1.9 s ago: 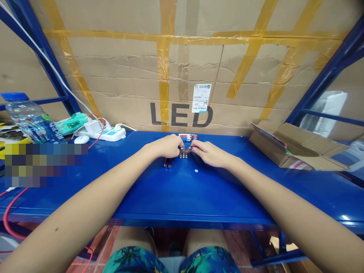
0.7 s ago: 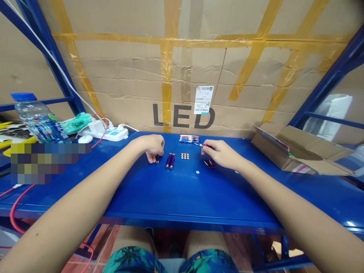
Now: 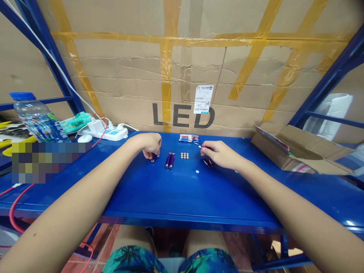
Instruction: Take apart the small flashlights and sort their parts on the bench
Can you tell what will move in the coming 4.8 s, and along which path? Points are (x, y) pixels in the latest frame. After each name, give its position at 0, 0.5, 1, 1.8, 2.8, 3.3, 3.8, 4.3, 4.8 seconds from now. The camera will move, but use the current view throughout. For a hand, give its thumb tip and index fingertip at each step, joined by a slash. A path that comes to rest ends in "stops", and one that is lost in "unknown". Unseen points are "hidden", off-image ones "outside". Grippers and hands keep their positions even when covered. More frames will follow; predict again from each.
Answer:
purple flashlight barrel: (154, 158) (153, 158) (148, 162) (158, 160) (165, 161) (165, 161) (164, 166) hidden hidden
left hand: (158, 155)/(159, 152) (158, 156)/(160, 151) (154, 160)/(158, 159) (163, 155)/(165, 149) (165, 156)/(170, 151) (165, 155)/(169, 151) (197, 149)/(199, 149) (195, 149)/(197, 147) (194, 147)/(195, 146)
right hand: (202, 149)/(203, 156) (201, 150)/(203, 157) (201, 152)/(204, 158) (203, 149)/(203, 156) (202, 150)/(203, 156) (202, 150)/(203, 157) (198, 150)/(200, 156) (196, 153)/(196, 153) (198, 151)/(187, 141)

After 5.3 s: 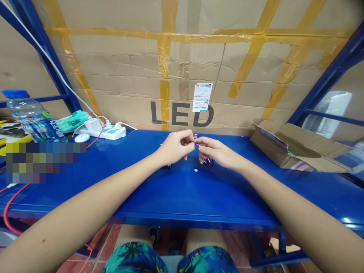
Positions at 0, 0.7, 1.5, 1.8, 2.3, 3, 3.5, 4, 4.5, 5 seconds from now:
right hand: (197, 147)/(190, 144) (197, 148)/(191, 152) (197, 147)/(196, 153) (196, 146)/(193, 152) (198, 144)/(196, 147) (198, 144)/(201, 148) (199, 144)/(201, 148) (199, 143)/(192, 149) (200, 143)/(190, 144) (202, 142)/(191, 144)

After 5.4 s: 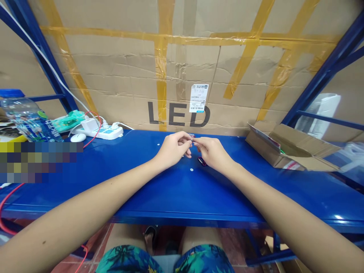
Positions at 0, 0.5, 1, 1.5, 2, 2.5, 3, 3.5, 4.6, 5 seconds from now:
purple end cap with carabiner: (193, 142) (201, 140) (199, 142) (199, 142) (199, 143) (190, 149) (211, 143) (214, 156) (208, 159) (209, 160)
left hand: (190, 142)/(191, 141) (166, 136)/(164, 135) (158, 150)/(160, 152) (158, 150)/(163, 153) (159, 147)/(162, 150) (189, 148)/(191, 149) (178, 141)/(179, 144) (166, 133)/(167, 136) (160, 136)/(161, 139) (160, 137)/(161, 139)
right hand: (198, 143)/(190, 146) (204, 140)/(200, 144) (202, 142)/(198, 146) (202, 143)/(199, 147) (201, 143)/(198, 146) (190, 147)/(193, 149) (207, 148)/(210, 149) (219, 150)/(215, 151) (212, 158)/(208, 156) (211, 158)/(208, 157)

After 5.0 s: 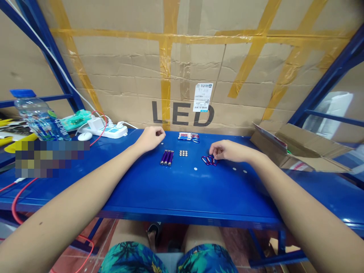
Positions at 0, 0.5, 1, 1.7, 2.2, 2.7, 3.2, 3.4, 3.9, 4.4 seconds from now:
blue flashlight barrel: (184, 139) (184, 139) (184, 139) (177, 142) (186, 134) (193, 142) (192, 145) stops
blue end cap with carabiner: (195, 141) (195, 141) (195, 141) (184, 142) (193, 137) (198, 144) stops
left hand: (164, 136)/(165, 138) (164, 135)/(165, 138) (180, 139)/(183, 140) (175, 142)/(174, 143) (189, 137)/(191, 136) (194, 144)/(193, 146) (195, 144)/(192, 151) (196, 143)/(193, 151) stops
right hand: (215, 158)/(212, 156) (215, 157)/(212, 156) (215, 149)/(211, 150) (211, 148)/(208, 150) (202, 140)/(199, 136) (196, 145)/(202, 152) (198, 146)/(202, 150) (199, 145)/(200, 150) (203, 142)/(200, 145) (205, 142)/(199, 146)

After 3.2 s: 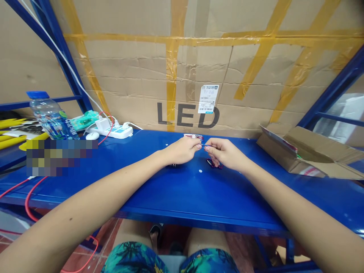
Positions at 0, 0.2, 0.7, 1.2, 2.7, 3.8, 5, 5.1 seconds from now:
blue flashlight barrel: (198, 146) (199, 146) (196, 148) (198, 148) (201, 146) (191, 142) (182, 139) (182, 140)
blue end cap with carabiner: (204, 147) (205, 146) (205, 143) (205, 145) (207, 143) (210, 142) stops
left hand: (201, 146)/(198, 153) (201, 144)/(198, 152) (201, 145)/(200, 149) (203, 146)/(201, 151) (205, 145)/(202, 148) (188, 146)/(189, 147) (181, 144)/(184, 145) (183, 144)/(184, 144)
right hand: (204, 148)/(208, 152) (205, 147)/(206, 152) (209, 144)/(206, 147) (211, 144)/(205, 148) (209, 143)/(207, 147) (212, 142)/(211, 145) stops

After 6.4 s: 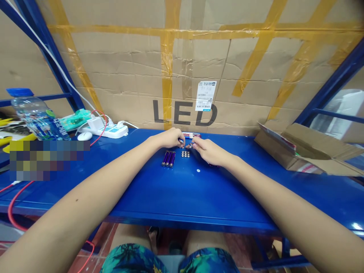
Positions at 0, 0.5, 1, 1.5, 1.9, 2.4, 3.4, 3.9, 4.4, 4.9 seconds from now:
blue flashlight barrel: (181, 142) (183, 142) (184, 142) (184, 143) (184, 143) (176, 129) (155, 158) (160, 159) stops
blue end cap with carabiner: (193, 143) (193, 143) (194, 145) (194, 145) (194, 145) (199, 145) (202, 146) stops
left hand: (182, 146)/(184, 147) (183, 146)/(184, 147) (185, 148)/(185, 149) (185, 148)/(183, 149) (184, 148)/(184, 149) (181, 133)/(184, 134) (159, 154)/(162, 153) (162, 155)/(166, 149) (162, 154)/(167, 149) (168, 145)/(171, 142)
right hand: (193, 145)/(194, 150) (194, 145)/(195, 150) (195, 145)/(195, 150) (195, 145)/(192, 150) (195, 146)/(191, 149) (200, 143)/(200, 150) (203, 144)/(205, 152) stops

